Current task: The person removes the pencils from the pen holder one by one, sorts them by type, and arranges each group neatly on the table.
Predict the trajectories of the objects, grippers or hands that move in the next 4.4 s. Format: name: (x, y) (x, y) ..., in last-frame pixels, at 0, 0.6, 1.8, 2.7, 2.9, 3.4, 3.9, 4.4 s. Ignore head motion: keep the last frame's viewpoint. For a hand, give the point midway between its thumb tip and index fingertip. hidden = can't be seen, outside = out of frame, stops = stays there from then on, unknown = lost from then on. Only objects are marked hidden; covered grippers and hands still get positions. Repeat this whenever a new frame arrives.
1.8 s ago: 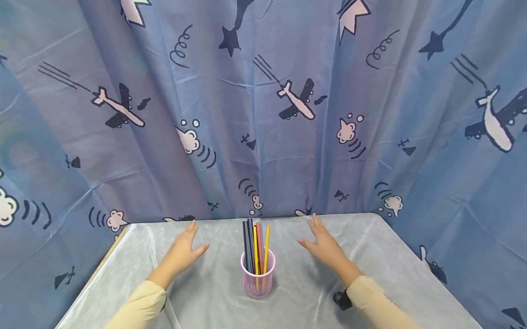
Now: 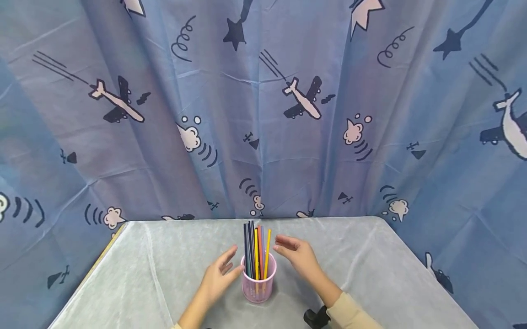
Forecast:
yellow pencil with blue eraser: (267, 260) (267, 260) (267, 260) (270, 258) (271, 255) (272, 250) (280, 236) (293, 228)
right hand: (283, 242) (282, 242) (276, 240) (279, 237) (279, 235) (281, 228) (290, 215) (304, 207)

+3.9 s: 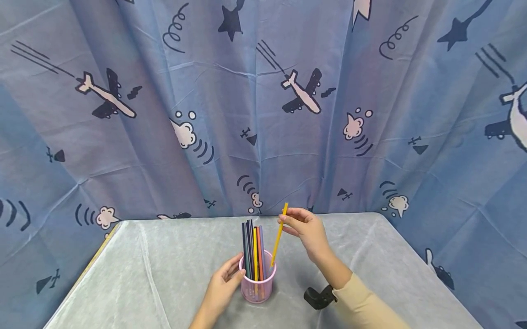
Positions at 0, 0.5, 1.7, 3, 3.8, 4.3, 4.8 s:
yellow pencil with blue eraser: (279, 236) (293, 227) (303, 263) (298, 288) (295, 291) stops
right hand: (289, 214) (304, 206) (309, 236) (300, 261) (298, 267) stops

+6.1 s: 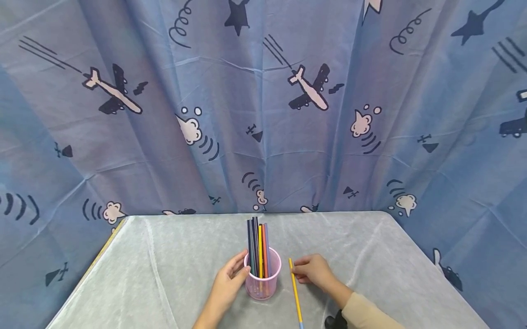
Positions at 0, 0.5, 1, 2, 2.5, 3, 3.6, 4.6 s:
purple pencil with pink eraser: (268, 253) (268, 253) (268, 253) (268, 253) (268, 253) (268, 253) (273, 247) (287, 228)
right hand: (301, 267) (301, 252) (291, 241) (279, 233) (275, 234) (274, 234) (281, 225) (300, 203)

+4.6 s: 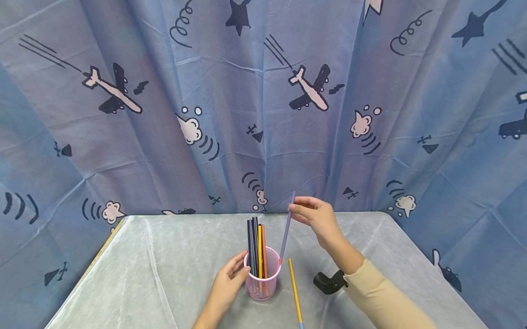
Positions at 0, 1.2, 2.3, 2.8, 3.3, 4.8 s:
purple pencil with pink eraser: (287, 228) (307, 260) (307, 288) (306, 292) stops
right hand: (300, 204) (313, 233) (309, 261) (307, 265) (306, 266) (286, 233)

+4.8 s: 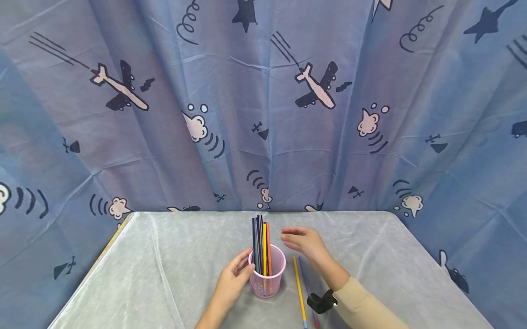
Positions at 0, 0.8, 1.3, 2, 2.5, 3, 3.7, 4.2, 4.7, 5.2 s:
orange pencil with yellow eraser: (269, 253) (270, 253) (269, 252) (279, 241) (287, 232) (304, 231) (319, 261) (322, 274) (321, 284) (320, 288)
right hand: (290, 232) (277, 228) (276, 229) (289, 214) (300, 201) (315, 201) (322, 229) (324, 242) (321, 252) (320, 259)

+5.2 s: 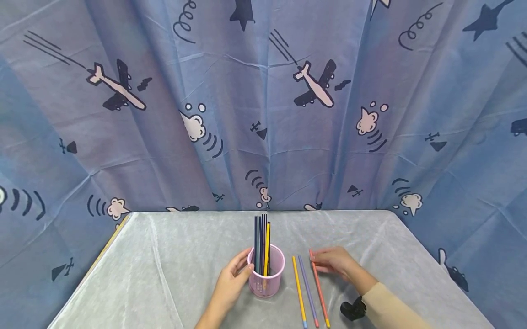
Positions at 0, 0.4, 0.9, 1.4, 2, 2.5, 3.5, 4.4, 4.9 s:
black pencil: (269, 255) (269, 255) (269, 255) (269, 255) (269, 255) (269, 255) (269, 253) (279, 241) (285, 230)
right hand: (319, 258) (318, 259) (321, 256) (309, 244) (294, 234) (282, 230) (278, 229) (291, 217) (299, 207)

